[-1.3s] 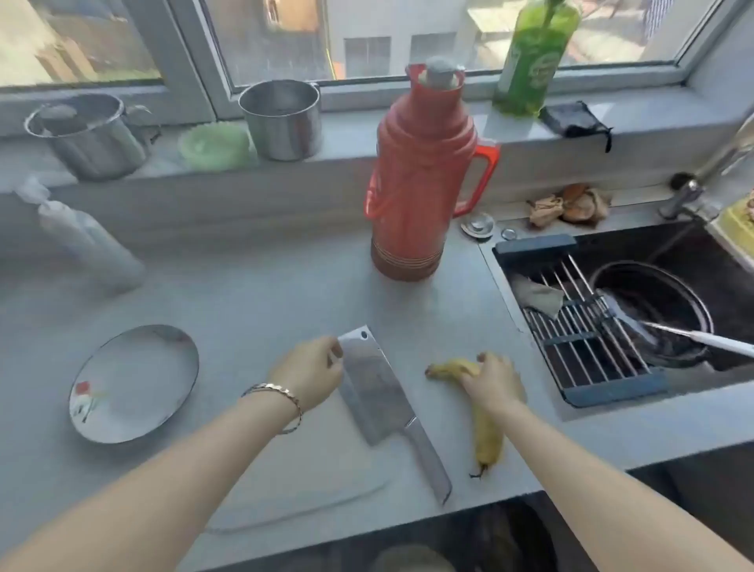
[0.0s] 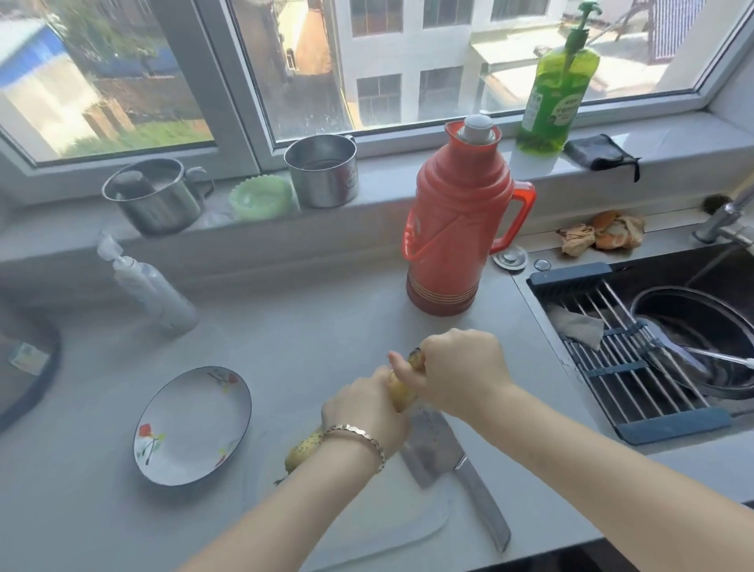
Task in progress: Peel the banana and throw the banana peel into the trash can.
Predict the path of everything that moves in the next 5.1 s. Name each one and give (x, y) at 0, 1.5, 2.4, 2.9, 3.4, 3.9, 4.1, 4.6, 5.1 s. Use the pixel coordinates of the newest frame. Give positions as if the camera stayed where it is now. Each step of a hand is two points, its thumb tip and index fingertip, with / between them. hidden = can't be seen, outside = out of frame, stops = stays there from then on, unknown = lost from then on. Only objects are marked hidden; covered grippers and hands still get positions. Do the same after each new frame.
banana: (359, 413) (255, 412) (358, 454) (362, 450) (354, 461) (313, 415) (270, 417) (321, 449) (361, 470)
banana peel: hidden (535, 382) (456, 431) (460, 436) (442, 433) (466, 389) (490, 392) (452, 426) (433, 408)
left hand: (387, 404)/(393, 378) (202, 380)/(238, 378) (402, 467)/(408, 438) (390, 467)/(406, 429) (357, 407)/(388, 411) (270, 362)/(307, 372) (228, 375)/(259, 378) (327, 384)/(338, 381) (374, 407)/(380, 417)
right hand: (393, 361)/(444, 389) (564, 284)/(569, 347) (398, 377)/(406, 364) (394, 381)/(391, 370) (378, 388)/(374, 401) (457, 368)/(444, 370) (534, 353)/(511, 351) (399, 377)/(396, 370) (374, 384)/(386, 391)

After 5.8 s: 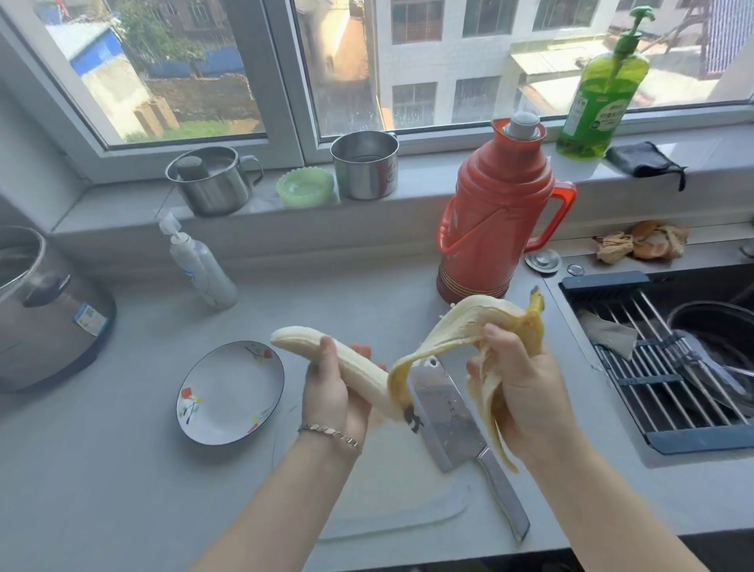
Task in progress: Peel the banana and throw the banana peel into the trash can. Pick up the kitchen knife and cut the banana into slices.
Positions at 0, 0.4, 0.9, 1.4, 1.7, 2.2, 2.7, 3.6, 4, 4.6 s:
banana: (344, 366) (275, 354) (326, 353) (487, 416) (583, 486) (581, 485) (498, 414) (340, 428) (370, 419) (355, 423)
banana peel: (492, 348) (538, 358) (448, 435) (600, 495) outside outside stops
steel kitchen cleaver: (451, 425) (451, 425) (451, 425) (451, 425) (451, 425) (451, 425) (451, 425) (415, 383) (387, 347) (382, 348)
left hand: (327, 334)/(344, 338) (251, 331)/(259, 341) (301, 320)/(324, 330) (523, 409)/(503, 394) (626, 502)/(606, 476) (623, 499)/(601, 474) (495, 433)/(500, 423) (339, 446)/(335, 436) (364, 429)/(359, 412) (378, 412)/(370, 400)
right hand: (476, 325)/(475, 324) (560, 302)/(533, 290) (394, 370)/(409, 373) (618, 467)/(640, 470) outside outside (567, 435)/(555, 428) (476, 455)/(474, 452) (456, 428)/(474, 441) (449, 425)/(466, 442)

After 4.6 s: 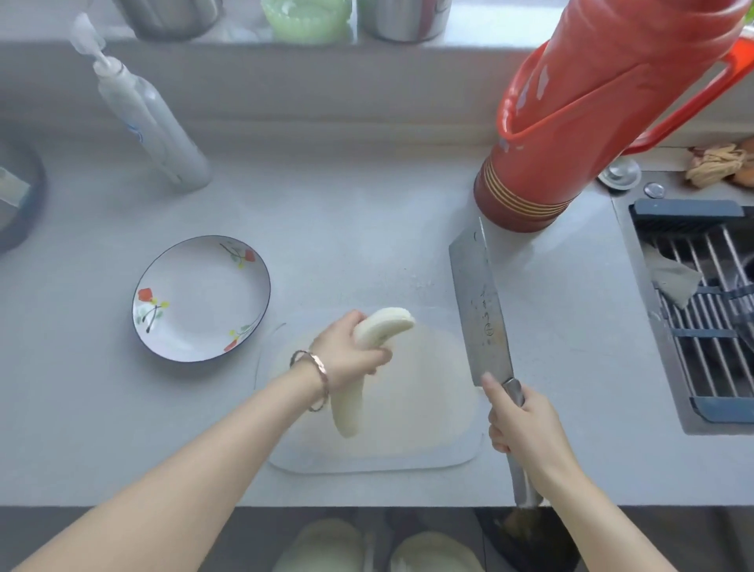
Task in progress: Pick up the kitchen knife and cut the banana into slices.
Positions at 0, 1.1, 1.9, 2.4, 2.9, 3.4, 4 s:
banana: (359, 360) (365, 382) (375, 370) (356, 386) (352, 391) (348, 391) (346, 390)
steel kitchen cleaver: (484, 316) (425, 355) (442, 349) (461, 339) (422, 364) (401, 367) (420, 347)
left hand: (390, 349)/(380, 333) (384, 417)/(401, 372) (384, 392)/(393, 357) (355, 369)/(349, 368) (388, 444)/(394, 392) (380, 438)/(392, 405) (383, 411)/(392, 377)
right hand: (481, 376)/(500, 401) (474, 392)/(509, 428) (479, 387)/(502, 428) (499, 383)/(516, 430) (464, 404)/(492, 442) (444, 413)/(481, 453) (453, 394)/(484, 433)

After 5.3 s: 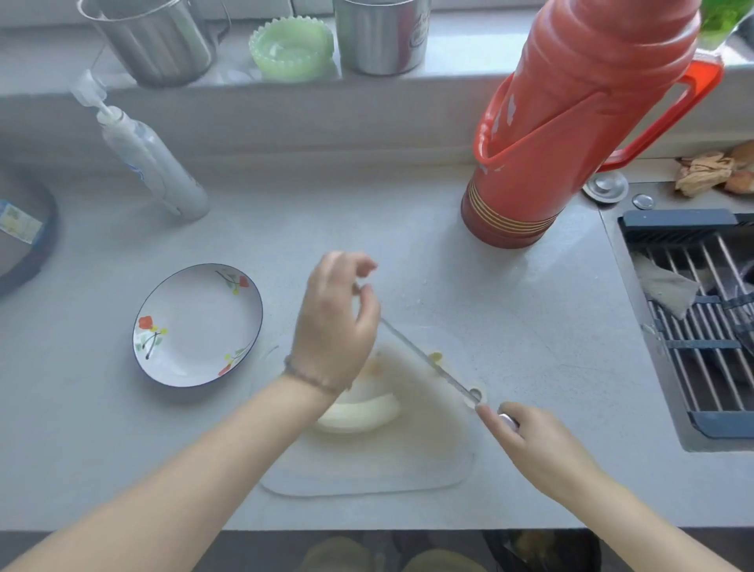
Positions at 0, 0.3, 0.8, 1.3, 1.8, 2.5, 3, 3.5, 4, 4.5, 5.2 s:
banana: (351, 414) (341, 408) (315, 417) (304, 424) (297, 425) (300, 423) (295, 426) stops
steel kitchen cleaver: (422, 351) (416, 359) (385, 382) (360, 395) (354, 389) (360, 392) (355, 391) (359, 392) (357, 391) (356, 392) (350, 394)
left hand: (362, 280)/(373, 262) (360, 475)/(359, 415) (344, 450)/(350, 401) (350, 435)/(363, 407) (349, 421)/(365, 407) (350, 451)/(365, 426) (350, 425)/(361, 419) (350, 451)/(360, 429) (352, 443)/(357, 429) (343, 454)/(352, 430) (347, 437)/(357, 425)
right hand: (478, 404)/(520, 439) (452, 395)/(482, 432) (425, 414)/(460, 452) (403, 426)/(442, 464) (392, 424)/(433, 452) (403, 423)/(440, 458) (392, 428)/(428, 463) (402, 423)/(440, 455) (398, 431)/(429, 470) (400, 430)/(440, 460) (392, 433)/(432, 461)

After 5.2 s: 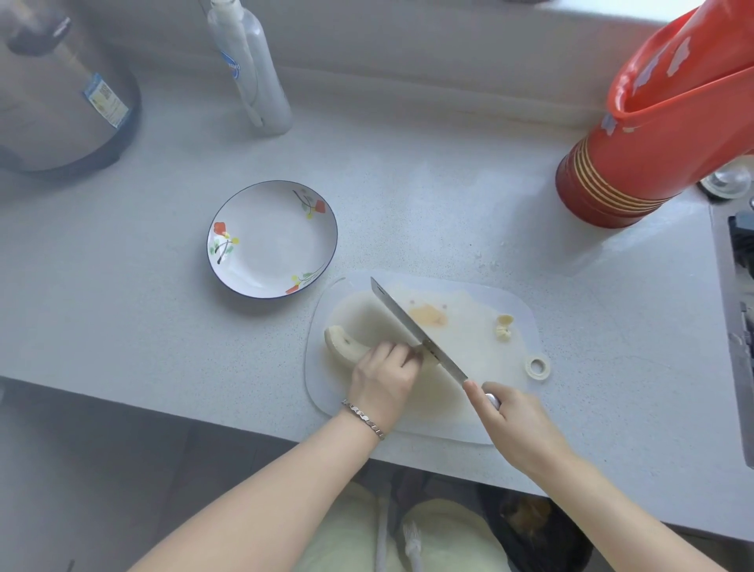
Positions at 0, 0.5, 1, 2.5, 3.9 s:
banana: (359, 353) (361, 352) (359, 353) (361, 354) (402, 367)
steel kitchen cleaver: (424, 335) (435, 338) (417, 337) (446, 329) (477, 371)
left hand: (404, 378)/(417, 367) (395, 395)/(411, 376) (404, 366)/(414, 365) (397, 380)/(412, 371) (464, 319)/(454, 277)
right hand: (463, 380)/(500, 415) (482, 378)/(516, 419) (464, 383)/(504, 418) (479, 367)/(501, 411) (525, 419)/(516, 396)

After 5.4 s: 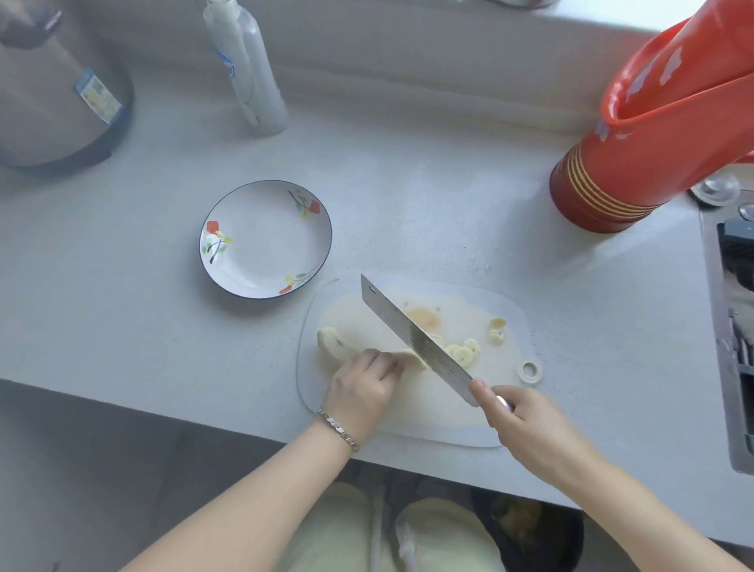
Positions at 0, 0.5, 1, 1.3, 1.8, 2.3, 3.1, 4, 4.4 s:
steel kitchen cleaver: (423, 343) (410, 340) (420, 333) (412, 342) (407, 340) (411, 340) (408, 340) (399, 342) (411, 337)
left hand: (378, 367)/(398, 365) (376, 369)/(394, 368) (372, 370)/(391, 374) (375, 372)/(393, 374) (378, 372)/(393, 374) (373, 371)/(393, 371) (376, 368)/(395, 369) (381, 368)/(395, 369) (365, 374)/(387, 377)
right hand: (470, 381)/(504, 420) (456, 382)/(493, 417) (462, 374)/(493, 412) (459, 380)/(491, 420) (446, 383)/(482, 416) (459, 380)/(491, 419) (450, 379)/(484, 412) (440, 384)/(475, 417) (453, 377)/(481, 415)

